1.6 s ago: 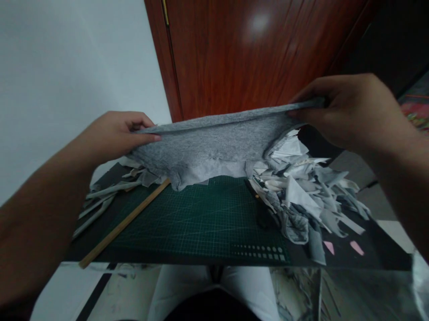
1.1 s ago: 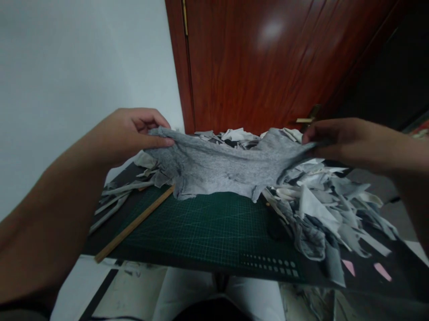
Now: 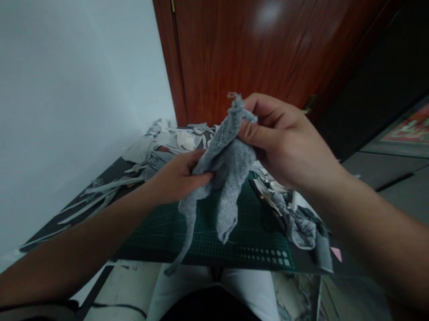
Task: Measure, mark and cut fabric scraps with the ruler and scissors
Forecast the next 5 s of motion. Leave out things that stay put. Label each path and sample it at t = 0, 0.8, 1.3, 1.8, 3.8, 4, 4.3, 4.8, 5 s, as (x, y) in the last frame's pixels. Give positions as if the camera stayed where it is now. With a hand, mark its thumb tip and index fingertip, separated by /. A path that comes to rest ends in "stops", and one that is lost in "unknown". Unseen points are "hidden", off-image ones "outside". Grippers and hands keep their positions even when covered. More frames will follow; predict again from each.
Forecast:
ragged grey fabric scrap: (225, 165) (247, 175) (235, 190) (246, 103) hidden hidden hidden hidden hidden
rectangular grey cloth with white backing: hidden (184, 158) (184, 158) (167, 163) (193, 131) (193, 131) (185, 162) (195, 152) (190, 140)
left hand: (210, 175)/(215, 161) (182, 170)/(185, 166) (183, 154)/(189, 149) (166, 156)/(165, 159) (150, 126)/(152, 126) (149, 115)/(152, 121) (194, 138)/(190, 144) (161, 128)/(154, 126) (165, 109)/(159, 108)
right hand: (229, 117)/(237, 127) (274, 133)/(272, 138) (229, 162)/(230, 169) (221, 116)/(225, 112) (228, 112)/(233, 117) (235, 105)/(239, 112) (189, 142)/(177, 126) (248, 129)/(238, 128) (252, 126)/(243, 121)

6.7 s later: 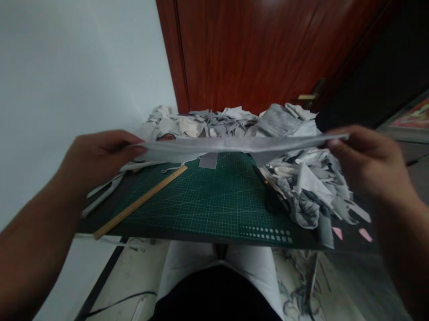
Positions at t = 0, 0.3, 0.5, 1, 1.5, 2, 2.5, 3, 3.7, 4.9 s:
rectangular grey cloth with white backing: (231, 146) (221, 206) (219, 205) (218, 201) (217, 201) (217, 201) (217, 201) (215, 200) (206, 199) (202, 194)
wooden ruler: (143, 198) (143, 198) (131, 205) (99, 222) (139, 173) (177, 179) (145, 160) (185, 170) (151, 156) (168, 195)
left hand: (143, 146)/(142, 146) (168, 213)/(172, 210) (180, 181)/(186, 174) (168, 178)/(166, 170) (141, 181)/(139, 183) (205, 167)/(207, 166) (176, 152)/(174, 151) (208, 171)/(216, 166) (173, 154)/(173, 154) (196, 160)/(197, 155)
right hand: (322, 141)/(316, 141) (286, 231)/(272, 226) (248, 205)/(243, 196) (232, 196)/(238, 180) (234, 193)/(240, 180) (234, 193)/(241, 179) (234, 192)/(240, 179) (233, 192)/(240, 179) (222, 192)/(232, 179) (232, 206)/(235, 187)

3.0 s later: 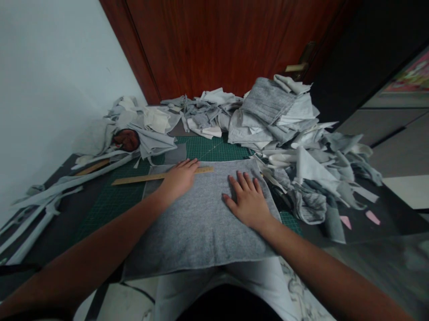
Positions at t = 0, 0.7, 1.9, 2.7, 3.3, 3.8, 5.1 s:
rectangular grey cloth with white backing: (203, 212) (191, 212) (183, 208) stops
wooden ruler: (161, 177) (109, 165) (133, 232) (221, 228) (210, 216) (210, 219) (208, 220)
left hand: (191, 174)/(201, 165) (142, 158)/(144, 158) (169, 165)/(171, 157) (217, 181)/(211, 165) (214, 191)/(214, 175) (211, 203)/(212, 183) (212, 218)/(208, 185)
right hand: (224, 196)/(231, 177) (211, 198)/(222, 178) (225, 215)/(226, 190) (227, 219)/(227, 193) (228, 220)/(227, 193) unknown

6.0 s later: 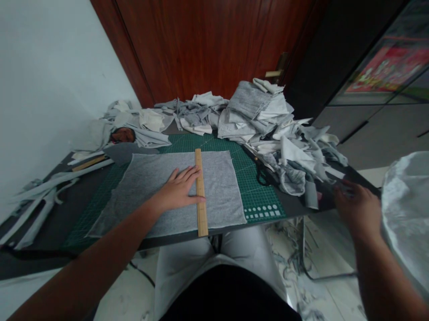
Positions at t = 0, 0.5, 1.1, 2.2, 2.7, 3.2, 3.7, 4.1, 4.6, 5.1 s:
pink tailor's chalk: (347, 191) (334, 192) (233, 199) (198, 187) (198, 190) (198, 189) (197, 181) (197, 170) (197, 156) (198, 145)
right hand: (331, 188)/(334, 183) (329, 193)/(332, 193) (241, 197)/(244, 188) (204, 190)/(199, 186) (206, 194)/(198, 190) (205, 196)/(200, 188) (205, 187)/(200, 182) (204, 176)/(199, 170) (201, 162)/(199, 156) (201, 150)/(199, 143)

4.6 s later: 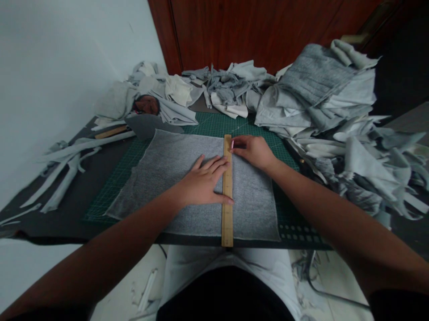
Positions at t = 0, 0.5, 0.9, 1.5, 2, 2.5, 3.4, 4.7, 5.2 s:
pink tailor's chalk: (233, 144) (232, 130) (233, 145) (233, 169) (235, 207) (236, 224) (241, 247) (245, 234) (284, 207)
right hand: (231, 151)/(229, 143) (231, 135)/(230, 126) (232, 152)/(231, 144) (233, 176)/(230, 170) (234, 216)/(232, 205) (235, 236)/(232, 220) (242, 264)/(236, 239) (246, 251)/(242, 230) (286, 218)/(288, 201)

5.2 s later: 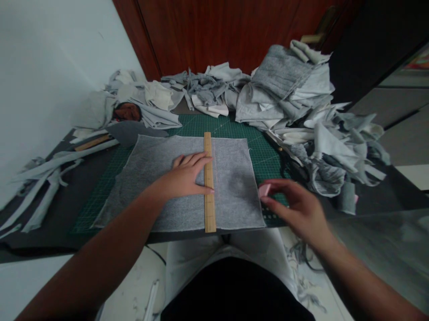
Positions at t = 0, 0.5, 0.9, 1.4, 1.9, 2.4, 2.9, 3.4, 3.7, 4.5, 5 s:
wooden ruler: (209, 180) (200, 177) (215, 180) (208, 201) stops
pink tailor's chalk: (264, 190) (338, 191) (383, 192) stops
black scissors: (287, 160) (287, 160) (287, 160) (287, 160) (298, 163) (311, 152) (329, 144) outside outside (267, 301) (258, 290)
left hand: (212, 190)/(211, 159) (196, 182)/(198, 157) (208, 202)/(209, 189) (254, 242)/(254, 232) (272, 235)/(277, 217) (226, 236)/(231, 227) (219, 230)/(221, 227) (219, 229)/(218, 230) (215, 226)/(217, 226) (219, 211)/(220, 213) (221, 214)/(221, 217)

